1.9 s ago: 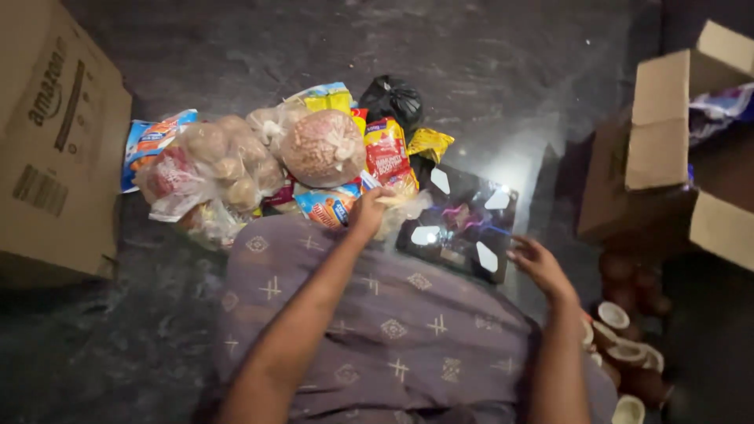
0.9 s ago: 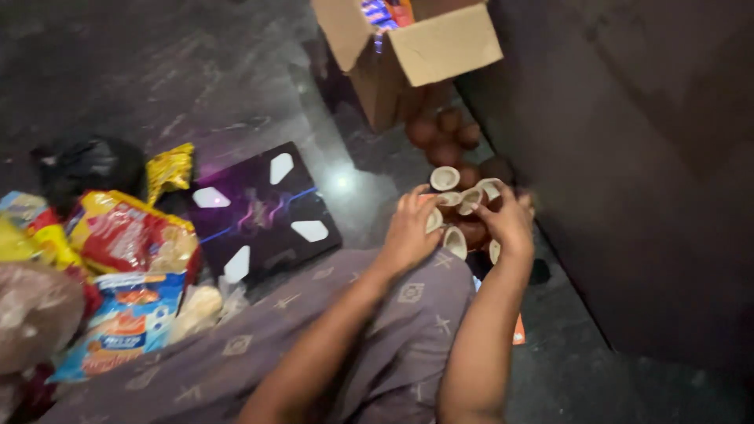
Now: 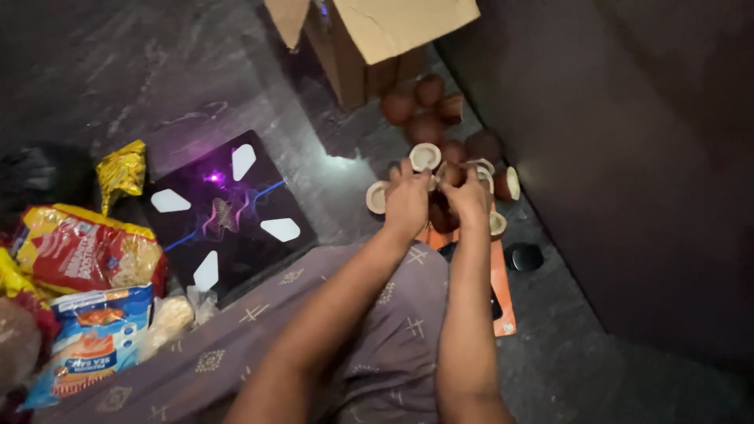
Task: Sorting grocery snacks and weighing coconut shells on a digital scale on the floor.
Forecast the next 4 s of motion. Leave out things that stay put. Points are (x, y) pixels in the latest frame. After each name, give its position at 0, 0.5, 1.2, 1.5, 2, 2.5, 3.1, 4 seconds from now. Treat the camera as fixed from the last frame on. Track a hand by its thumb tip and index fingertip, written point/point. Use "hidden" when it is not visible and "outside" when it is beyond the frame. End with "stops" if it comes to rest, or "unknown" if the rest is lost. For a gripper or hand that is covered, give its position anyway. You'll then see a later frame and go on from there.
coconut shell half: hidden hidden (333, 197) (191, 240) outside outside outside (139, 275)
coconut shell half: hidden (422, 221) (363, 216) (236, 263) outside outside outside (166, 302)
coconut shell half: (449, 177) (448, 181) (387, 173) (254, 236) outside outside (78, 330) (191, 296)
coconut shell half: hidden hidden (420, 159) (268, 204) outside outside (43, 282) (172, 258)
left hand: (426, 184)/(428, 171) (420, 195)/(419, 193) (347, 211)/(324, 198) (221, 257)/(182, 246) outside outside outside (152, 299)/(144, 283)
right hand: (438, 182)/(465, 162) (451, 185)/(470, 171) (400, 168)/(413, 160) (259, 222)/(266, 207) outside outside (96, 304)/(44, 296) (190, 282)/(179, 263)

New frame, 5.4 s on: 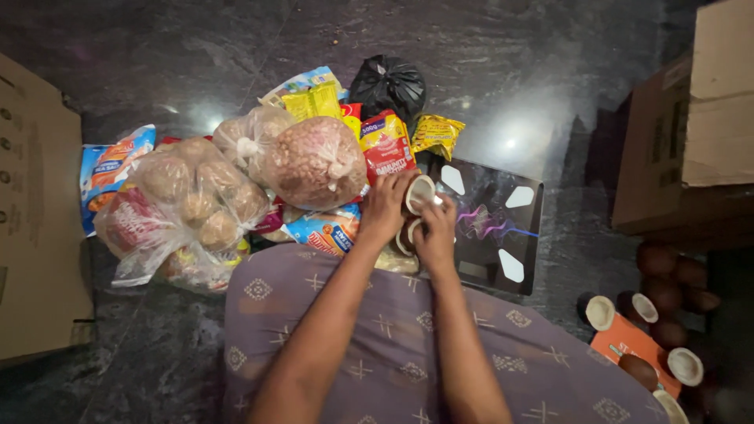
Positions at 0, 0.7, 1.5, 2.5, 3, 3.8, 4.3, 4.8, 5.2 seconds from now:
coconut shell half: (419, 194) (435, 275) (452, 364) (515, 356) (490, 263) (472, 289) (426, 271) (458, 294) (458, 294)
coconut shell half: (416, 234) (426, 250) (434, 275) (445, 289) (445, 289) (444, 286) (478, 260) (481, 236) (481, 236)
coconut shell half: (438, 203) (436, 293) hidden (520, 292) (493, 248) (486, 293) (441, 274) (484, 288) (484, 288)
left hand: (406, 202)/(414, 171) (417, 227)/(423, 187) (421, 259)/(428, 236) (443, 264)/(434, 247) (456, 253)/(452, 226) (444, 262)/(469, 239) (430, 239)/(448, 216) (430, 232)/(456, 213) (384, 229)/(384, 218)
right hand: (420, 228)/(415, 204) (433, 246)/(435, 217) (443, 268)/(438, 249) (493, 239)/(490, 227) (486, 222)/(491, 212) (440, 280)/(455, 267) (483, 255)/(488, 248) (493, 240)/(511, 235) (461, 261)/(457, 264)

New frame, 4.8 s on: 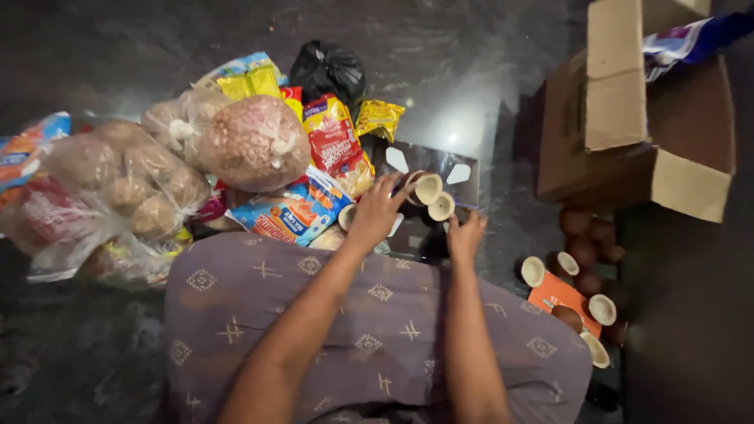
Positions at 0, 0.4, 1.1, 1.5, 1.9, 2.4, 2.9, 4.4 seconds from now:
coconut shell half: (349, 217) (363, 218) (369, 210) (357, 203) (365, 209) (368, 210) (370, 209) (402, 193)
coconut shell half: (441, 207) (441, 207) (441, 207) (441, 207) (441, 207) (441, 207) (441, 207) (425, 203)
left hand: (395, 207)/(417, 186) (351, 211)/(350, 201) (360, 209)/(353, 202) (354, 200)/(347, 198) (357, 202)/(348, 200) (361, 203)/(352, 200) (365, 202)/(355, 198) (403, 210)/(407, 183)
right hand: (453, 215)/(468, 208) (426, 239)/(423, 243) (424, 235)/(417, 236) (437, 228)/(430, 226) (441, 230)/(437, 229) (442, 227)/(438, 231) (446, 219)/(438, 234) (433, 200)/(427, 204)

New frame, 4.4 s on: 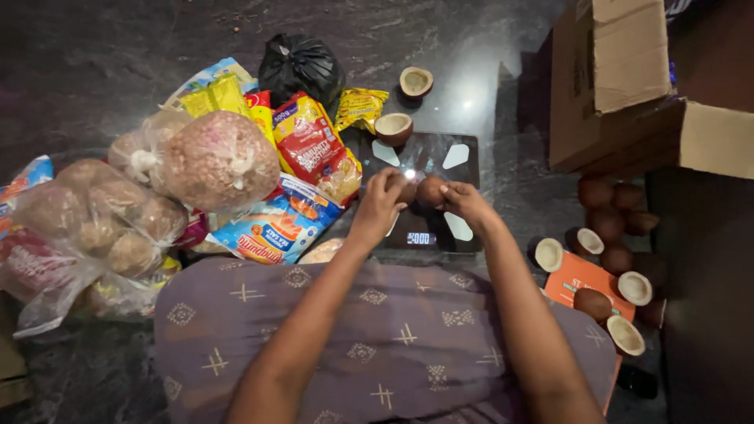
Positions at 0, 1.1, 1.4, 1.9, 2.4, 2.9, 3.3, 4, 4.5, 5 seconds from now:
coconut shell half: (394, 128) (422, 121) (470, 152) (483, 161) (484, 158) (450, 164) (444, 160) (578, 233) (520, 204) (490, 212)
coconut shell half: (401, 188) (419, 192) stops
coconut shell half: (432, 192) (462, 192) stops
coconut shell half: (415, 82) (415, 82) (415, 82) (415, 82) (418, 83) (373, 149) (383, 197) (483, 265) (463, 262) (419, 207)
left hand: (406, 205)/(405, 176) (424, 149)/(414, 125) (466, 179)/(464, 152) (404, 141)/(407, 134) (412, 108)/(411, 89) (374, 163)/(363, 148) (369, 196)/(370, 192) (471, 283)/(489, 277) (463, 279)/(464, 268) (406, 207)/(414, 204)
right hand: (441, 187)/(435, 192) (470, 154)/(471, 143) (485, 150)/(460, 145) (466, 167)/(482, 151) (466, 166)/(488, 151) (435, 180)/(459, 147) (432, 173)/(452, 140) (600, 234)/(581, 218) (543, 193)/(523, 184) (466, 218)/(494, 189)

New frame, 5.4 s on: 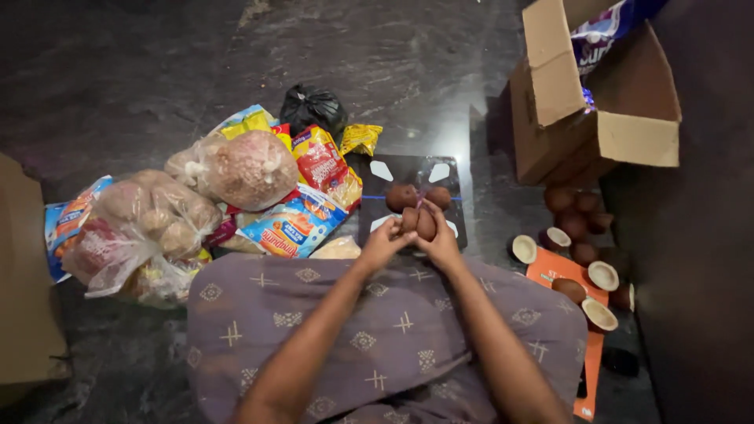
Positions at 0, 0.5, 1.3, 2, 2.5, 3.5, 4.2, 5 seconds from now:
coconut shell half: (425, 223) (394, 229) (385, 227) (369, 226) (403, 243) (384, 229) (355, 218) (395, 221)
coconut shell half: (409, 221) hidden hidden (448, 265) (447, 254) (402, 240) (378, 222) (418, 214)
left hand: (410, 229)/(409, 224) (408, 239)/(382, 222) (398, 239)/(378, 209) (385, 230)/(359, 216) (404, 240)/(406, 228) (401, 237)/(385, 209) (370, 224)/(358, 205) (400, 220)/(392, 206)
right hand: (408, 235)/(424, 199) (398, 251)/(407, 207) (384, 245)/(389, 210) (463, 239)/(477, 214) (454, 245)/(455, 239) (405, 230)/(412, 224) (417, 208)/(401, 217) (415, 217)/(422, 201)

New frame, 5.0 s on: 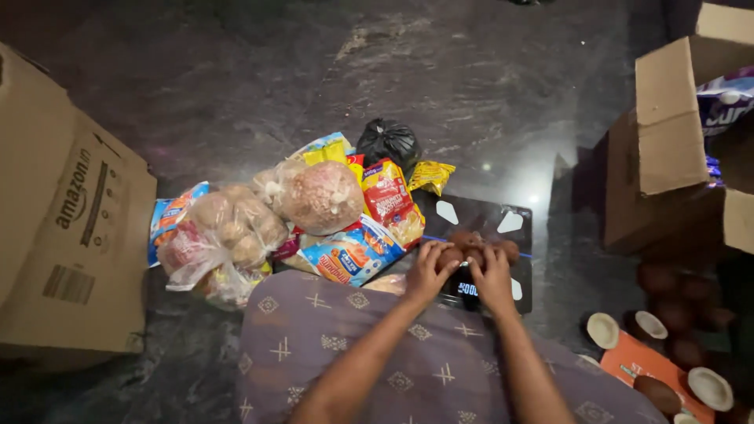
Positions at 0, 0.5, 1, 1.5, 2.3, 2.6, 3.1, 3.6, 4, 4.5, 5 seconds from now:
coconut shell half: (449, 259) (453, 262) (447, 255) (445, 254) (445, 251) (445, 251) (440, 251) (429, 245) (427, 247) (430, 246) (424, 251)
coconut shell half: (505, 251) (505, 251) (505, 251) (503, 241) (502, 228) (477, 239) (484, 252) (480, 254) (474, 254) hidden hidden
coconut shell half: (474, 257) (476, 257) (479, 253) (479, 253) (479, 253) (423, 248) (413, 253) (411, 246) (410, 239) hidden hidden
left hand: (454, 260)/(447, 244) (461, 278)/(457, 248) (438, 255)/(435, 239) (439, 262)/(437, 246) (448, 258)/(439, 236) (439, 250)/(426, 231) (408, 236)/(407, 237) (427, 245)/(407, 229) (433, 254)/(411, 228) (417, 243)/(399, 224) (441, 265)/(402, 223)
right hand: (470, 259)/(480, 244) (472, 269)/(477, 242) (553, 261)/(557, 252) (508, 260)/(501, 238) (486, 238)/(511, 219) (460, 244)/(468, 226) (431, 265)/(448, 231) (419, 261)/(439, 230) (460, 271)/(472, 235) (420, 260)/(439, 227) (462, 255)/(454, 225)

